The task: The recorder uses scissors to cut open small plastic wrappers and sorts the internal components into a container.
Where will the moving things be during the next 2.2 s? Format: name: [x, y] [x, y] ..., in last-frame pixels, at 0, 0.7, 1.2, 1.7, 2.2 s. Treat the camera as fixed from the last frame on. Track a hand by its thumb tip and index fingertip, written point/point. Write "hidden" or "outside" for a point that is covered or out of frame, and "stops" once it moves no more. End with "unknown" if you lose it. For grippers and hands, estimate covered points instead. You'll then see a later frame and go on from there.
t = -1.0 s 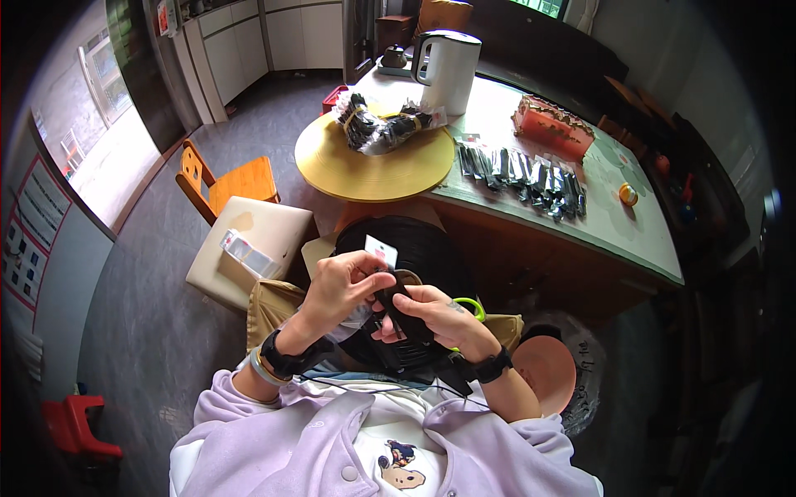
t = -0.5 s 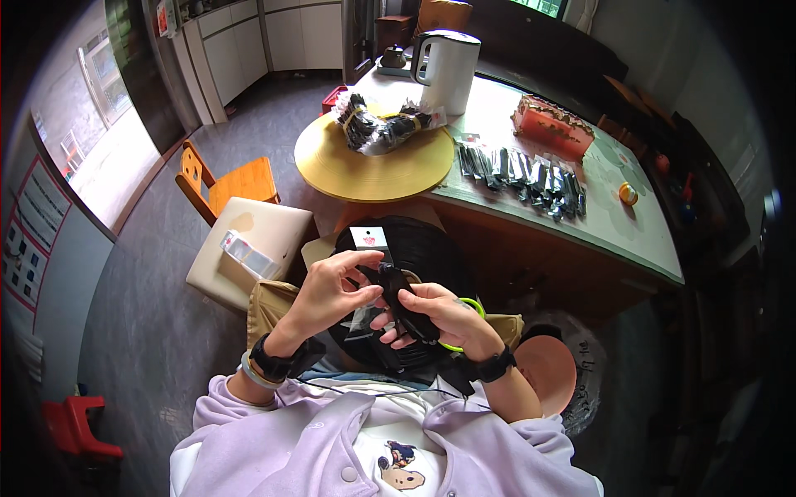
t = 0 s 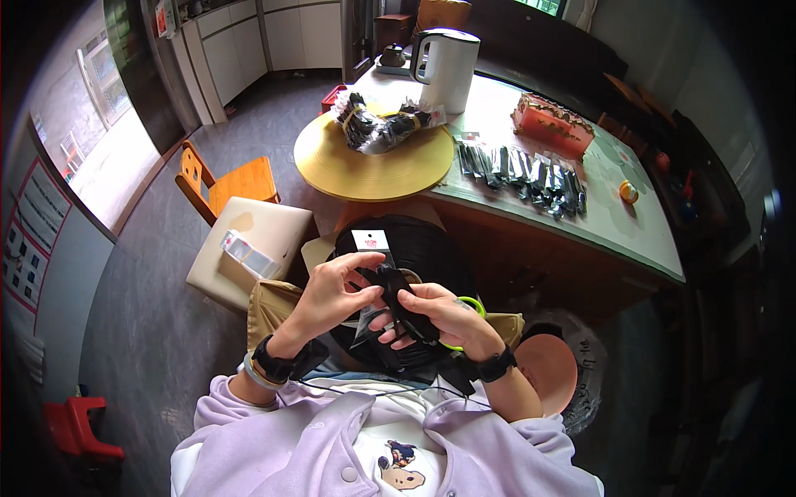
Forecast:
clear plastic bag with white header: [372, 272] [375, 269] [389, 281] [396, 299] [395, 302]
folded black elastic band: [408, 307] [408, 310] [413, 320] [419, 330] [421, 334]
left hand: [378, 292]/[381, 259] [376, 297]/[385, 255] [382, 301]/[396, 278] [386, 317]/[390, 304] [381, 321]/[388, 311]
right hand: [402, 291]/[379, 301] [400, 293]/[379, 302] [401, 298]/[380, 313] [406, 304]/[383, 325] [407, 308]/[386, 332]

